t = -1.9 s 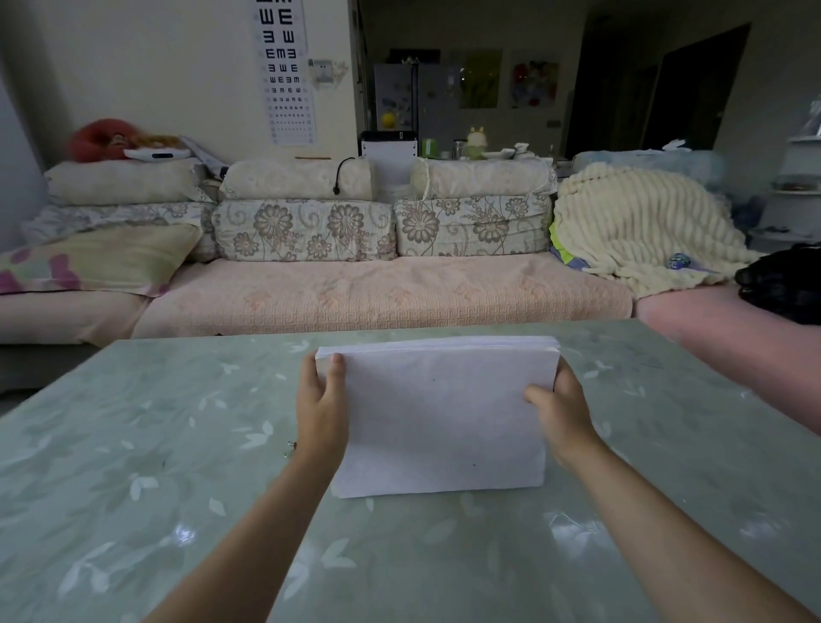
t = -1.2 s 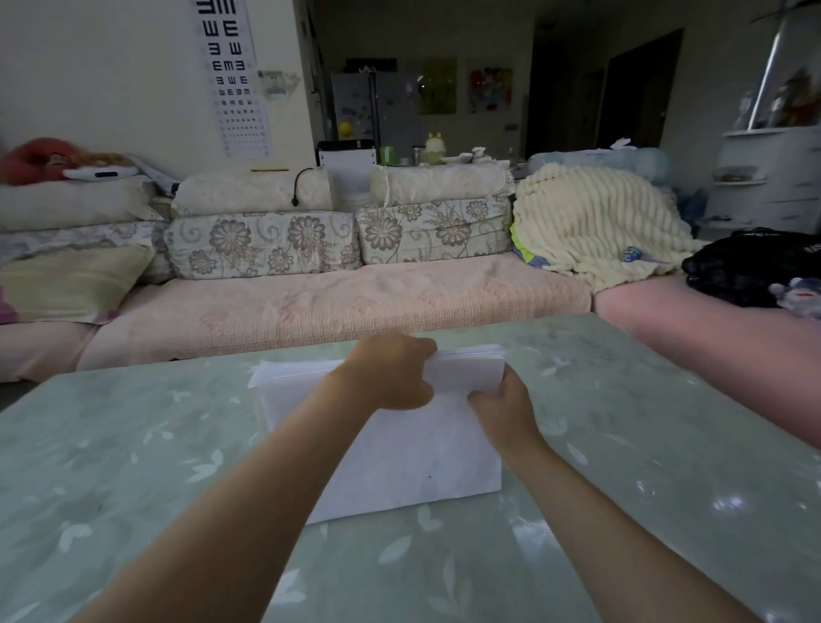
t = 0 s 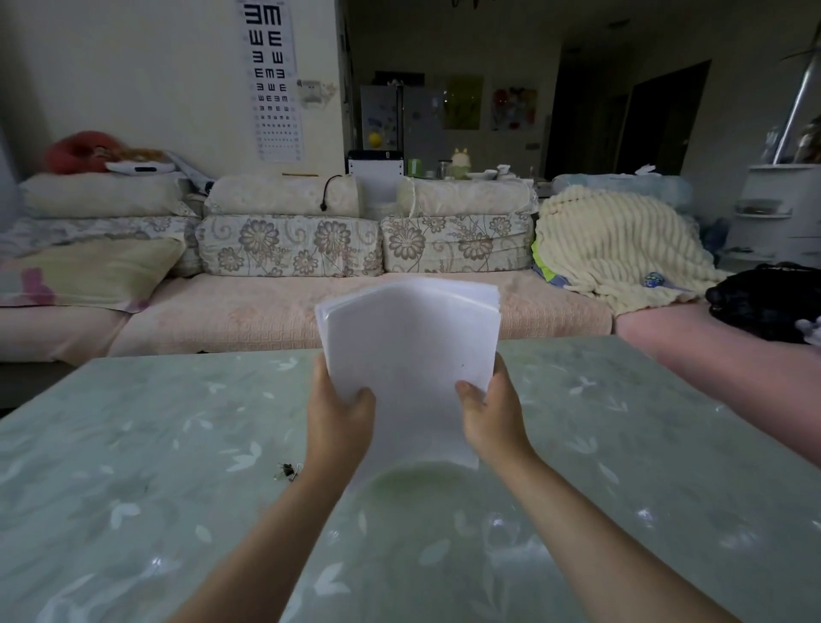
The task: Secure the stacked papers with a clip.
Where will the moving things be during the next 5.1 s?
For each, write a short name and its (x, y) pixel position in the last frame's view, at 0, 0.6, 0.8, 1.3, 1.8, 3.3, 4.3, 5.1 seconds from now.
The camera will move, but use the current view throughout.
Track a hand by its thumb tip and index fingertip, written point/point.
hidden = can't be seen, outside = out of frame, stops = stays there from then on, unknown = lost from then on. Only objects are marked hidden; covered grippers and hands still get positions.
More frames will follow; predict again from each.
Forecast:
stack of white paper: (410, 383) (417, 399) (415, 399) (410, 402) (374, 436) (405, 442) (402, 449) (393, 445)
left hand: (364, 394)/(354, 356) (370, 383)/(361, 358) (355, 367)/(356, 350) (371, 349)/(359, 334) (402, 357)/(398, 333) (440, 382)/(439, 351) (363, 398)/(353, 391) (277, 474)/(302, 464)
right hand: (462, 386)/(466, 359) (469, 395)/(457, 366) (471, 391)/(459, 364) (467, 366)/(489, 330) (451, 353)/(445, 341) (489, 427)/(476, 395) (434, 380)/(428, 382) (389, 393)/(393, 387)

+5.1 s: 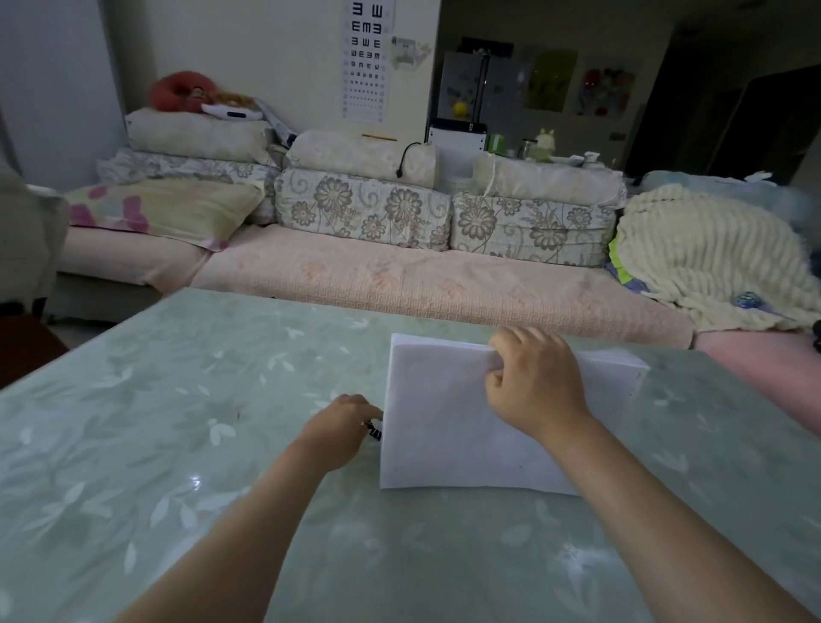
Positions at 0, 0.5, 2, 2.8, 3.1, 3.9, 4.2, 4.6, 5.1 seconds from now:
black binder clip: (368, 425) hidden (488, 526) (483, 527) (532, 485) (666, 371) (662, 357) (658, 338) (636, 337)
left hand: (360, 427)/(383, 421) (390, 512)/(391, 506) (548, 362)/(545, 337) (565, 358)/(558, 342) (566, 360)/(558, 344) (577, 361)/(572, 348) (609, 356)/(601, 347) stops
right hand: (503, 369)/(505, 363) (500, 369)/(504, 360) (582, 369)/(577, 362) (471, 510)/(447, 491) (501, 498)/(495, 499) (610, 372)/(614, 366) (626, 363)/(614, 364) (643, 347)/(640, 317) (613, 352)/(620, 325)

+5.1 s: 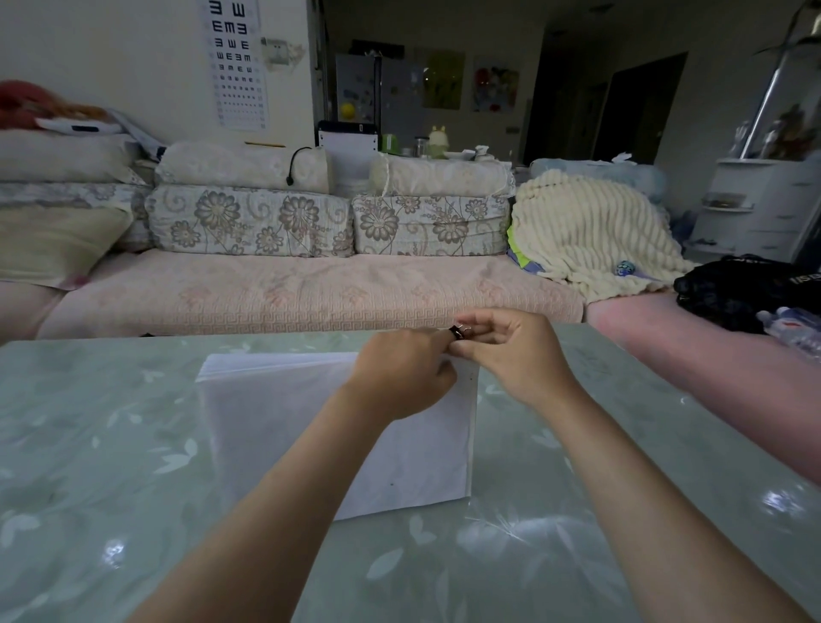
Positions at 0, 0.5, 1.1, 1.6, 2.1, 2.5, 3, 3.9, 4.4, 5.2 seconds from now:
stack of white paper: (349, 434) (350, 434) (350, 435) (352, 436) (353, 440) (356, 446) (357, 440) (365, 440) (363, 442) (376, 445)
black binder clip: (458, 333) (468, 337) (455, 345) (460, 347) (464, 352) (468, 370) (468, 354) (481, 364) (479, 360) (484, 356)
left hand: (448, 351)/(446, 345) (447, 354)/(446, 354) (448, 351)/(456, 343) (452, 349)/(450, 350) (457, 351)/(454, 346) (461, 365)/(452, 360) (440, 360)/(438, 350) (448, 370)/(445, 363) (449, 366)/(447, 352) (281, 385)/(295, 370)
right hand: (452, 349)/(456, 319) (474, 334)/(470, 320) (465, 340)/(461, 327) (467, 341)/(463, 330) (471, 348)/(465, 338) (464, 360)/(456, 360) (467, 372)/(460, 354) (465, 334)/(460, 357) (463, 380)/(459, 359) (371, 376)/(360, 355)

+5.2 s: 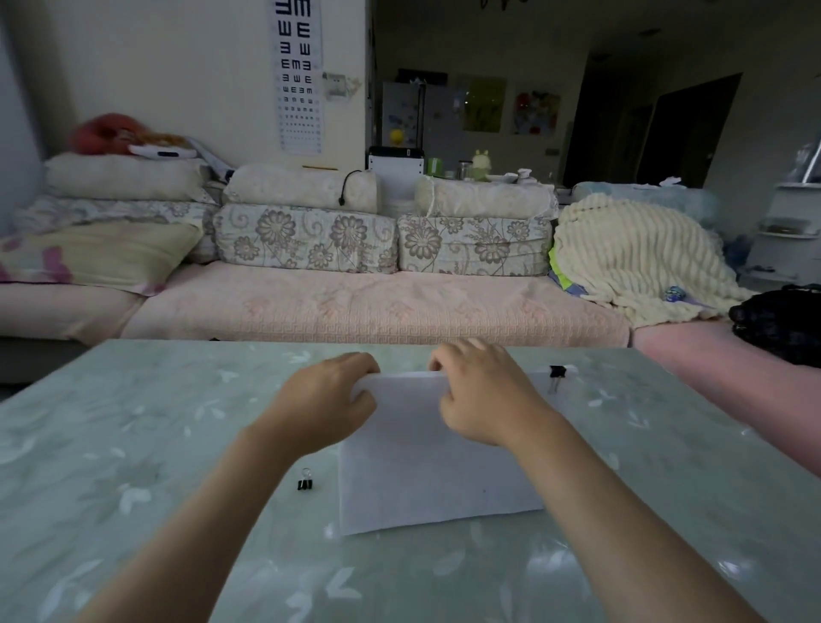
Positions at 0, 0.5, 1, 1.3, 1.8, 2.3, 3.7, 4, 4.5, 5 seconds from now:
black binder clip: (557, 372) (546, 373) (543, 376) (552, 377) (553, 376) (551, 379) (543, 375) stops
black binder clip: (304, 483) (304, 483) (304, 500) (336, 552) (345, 584) (345, 584) (360, 373) (364, 372) (365, 383) (365, 383)
left hand: (367, 389)/(377, 377) (325, 405)/(334, 360) (311, 514)/(322, 505) (349, 591)/(357, 561) (358, 383)/(361, 373) (356, 381)/(357, 382) (357, 377)/(364, 367) (355, 381)/(360, 369) (357, 385)/(358, 378) (357, 385)/(358, 378)
right hand: (445, 386)/(433, 367) (383, 392)/(381, 384) (386, 393)/(382, 383) (388, 392)/(377, 375) (385, 394)/(381, 377) (346, 553)/(347, 540) (368, 368)/(363, 365) (366, 365)/(361, 362) (359, 372)/(356, 370) (358, 366)/(355, 364)

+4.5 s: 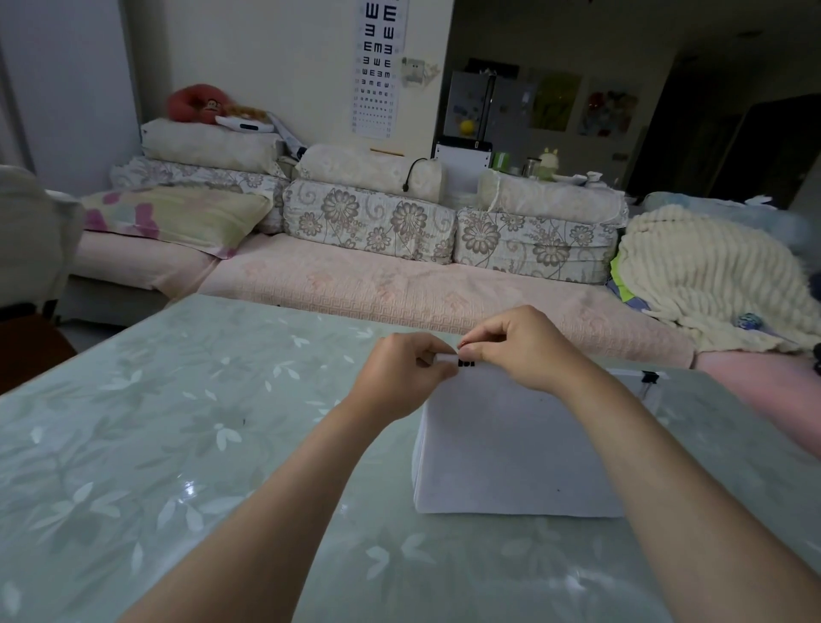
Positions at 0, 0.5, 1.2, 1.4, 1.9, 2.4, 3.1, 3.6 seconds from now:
stack of white paper: (534, 439) (538, 446) (545, 447) (544, 454) (548, 455) (530, 411) (469, 422) (461, 471)
black binder clip: (649, 378) (653, 380) (674, 390) (674, 394) (678, 392) (636, 343) (421, 336) (408, 396)
black binder clip: (466, 362) (465, 363) (469, 363) (471, 363) hidden hidden (386, 462) (382, 515)
left hand: (455, 363)/(455, 357) (454, 363)/(455, 357) (467, 370)/(464, 364) (455, 362)/(459, 360) (544, 376)/(543, 357) (514, 358)/(524, 341) (414, 417)/(414, 419) (414, 451)/(397, 453)
right hand: (460, 351)/(458, 349) (458, 346)/(455, 343) (452, 362)/(474, 377) (452, 385)/(456, 368) (540, 391)/(546, 387) (599, 391)/(678, 333) (511, 413)/(524, 409) (503, 463)/(514, 460)

